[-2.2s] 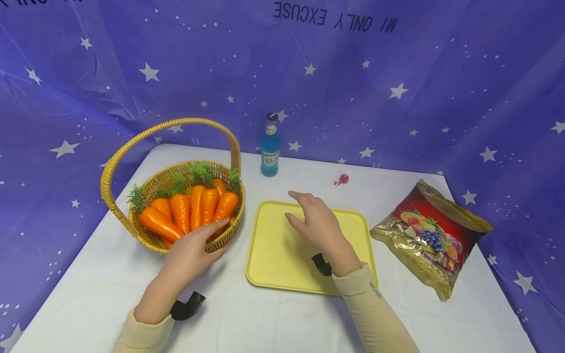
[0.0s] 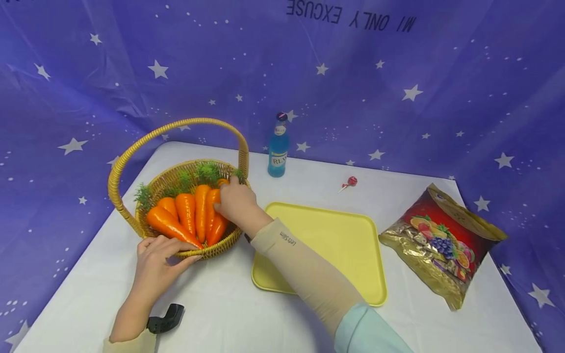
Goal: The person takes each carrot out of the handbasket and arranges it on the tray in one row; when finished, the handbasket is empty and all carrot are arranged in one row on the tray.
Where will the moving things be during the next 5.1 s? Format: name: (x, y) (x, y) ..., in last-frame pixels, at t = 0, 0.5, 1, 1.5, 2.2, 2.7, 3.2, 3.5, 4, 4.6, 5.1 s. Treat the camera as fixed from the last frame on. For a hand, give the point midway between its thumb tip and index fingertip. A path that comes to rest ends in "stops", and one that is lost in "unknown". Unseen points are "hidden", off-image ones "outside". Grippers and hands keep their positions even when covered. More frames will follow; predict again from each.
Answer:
orange carrot with green top: (219, 224) (219, 224) (218, 222) (224, 212) (272, 242) (262, 247) (259, 249) (259, 250) (240, 253) stops
right hand: (217, 197) (218, 196) (218, 195) (219, 183) (266, 216) (258, 224) (256, 224) (256, 222) (251, 205) (214, 194) (210, 196)

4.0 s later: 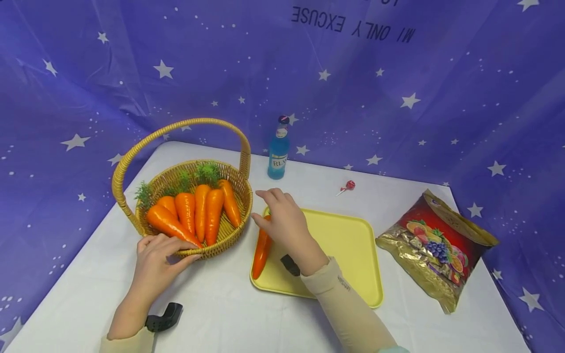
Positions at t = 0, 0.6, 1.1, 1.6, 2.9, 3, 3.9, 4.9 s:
orange carrot with green top: (214, 214) (214, 214) (214, 214) (210, 215) (210, 213) (211, 211) (236, 200) (284, 244)
right hand: (252, 205) (216, 194) (211, 196) (208, 197) (204, 195) (205, 193) (233, 176) (283, 223)

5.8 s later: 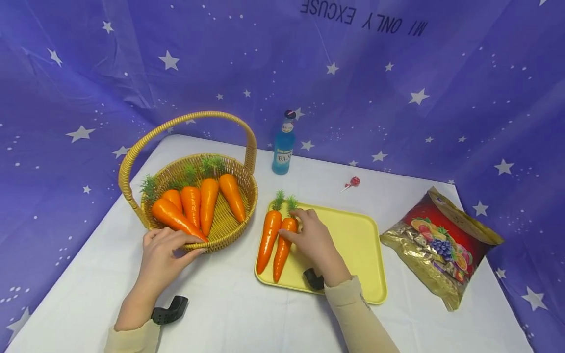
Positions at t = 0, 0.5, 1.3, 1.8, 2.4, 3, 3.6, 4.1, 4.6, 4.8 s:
orange carrot with green top: (284, 246) (272, 248) stops
orange carrot with green top: (232, 195) (232, 195) (230, 198) (229, 200) (229, 201) (229, 202) (230, 199) (227, 190) (235, 194) (247, 205)
right hand: (283, 222) (268, 200) (217, 181) (220, 184) (221, 185) (220, 184) (220, 179) (217, 170) (226, 176) (240, 188)

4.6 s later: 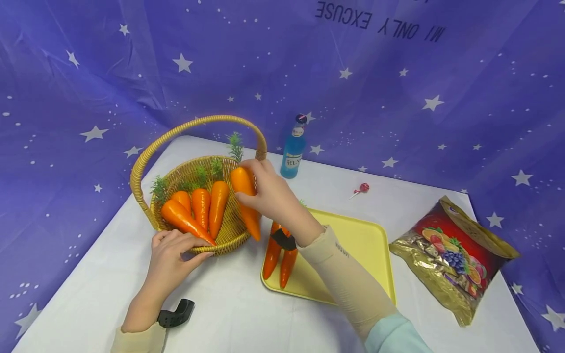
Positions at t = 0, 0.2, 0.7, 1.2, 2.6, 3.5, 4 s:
orange carrot with green top: (247, 202) (260, 214) (303, 242) (312, 255) (316, 235) stops
right hand: (236, 180) (250, 192) (301, 221) (312, 234) (305, 217) (248, 190) (218, 178)

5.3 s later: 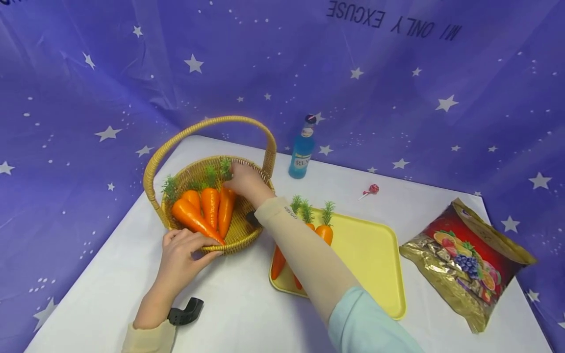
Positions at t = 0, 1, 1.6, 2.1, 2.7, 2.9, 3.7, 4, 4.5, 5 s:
orange carrot with green top: (225, 210) (226, 211) (226, 210) (227, 208) (234, 198) (238, 195) (298, 222) (331, 240) (347, 256) (343, 263)
right hand: (224, 178) (220, 185) (221, 187) (222, 183) (227, 171) (231, 167) (291, 191) (325, 205) (342, 229) (339, 237)

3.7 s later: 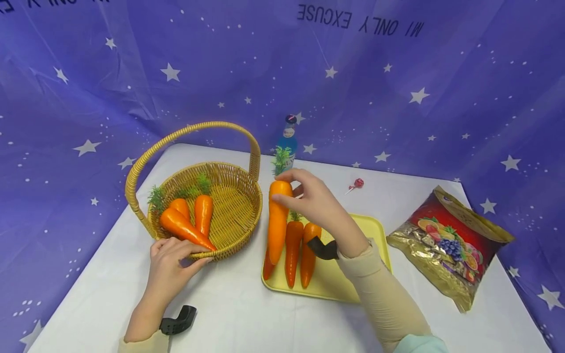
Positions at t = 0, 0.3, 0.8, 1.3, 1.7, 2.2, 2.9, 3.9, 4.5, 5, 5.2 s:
orange carrot with green top: (278, 220) (312, 234) (331, 249) (329, 257) (327, 258) (326, 241) stops
right hand: (272, 190) (307, 202) (327, 225) (325, 232) (322, 234) (324, 225) (265, 197) (203, 188) (200, 189) (199, 193) (197, 195)

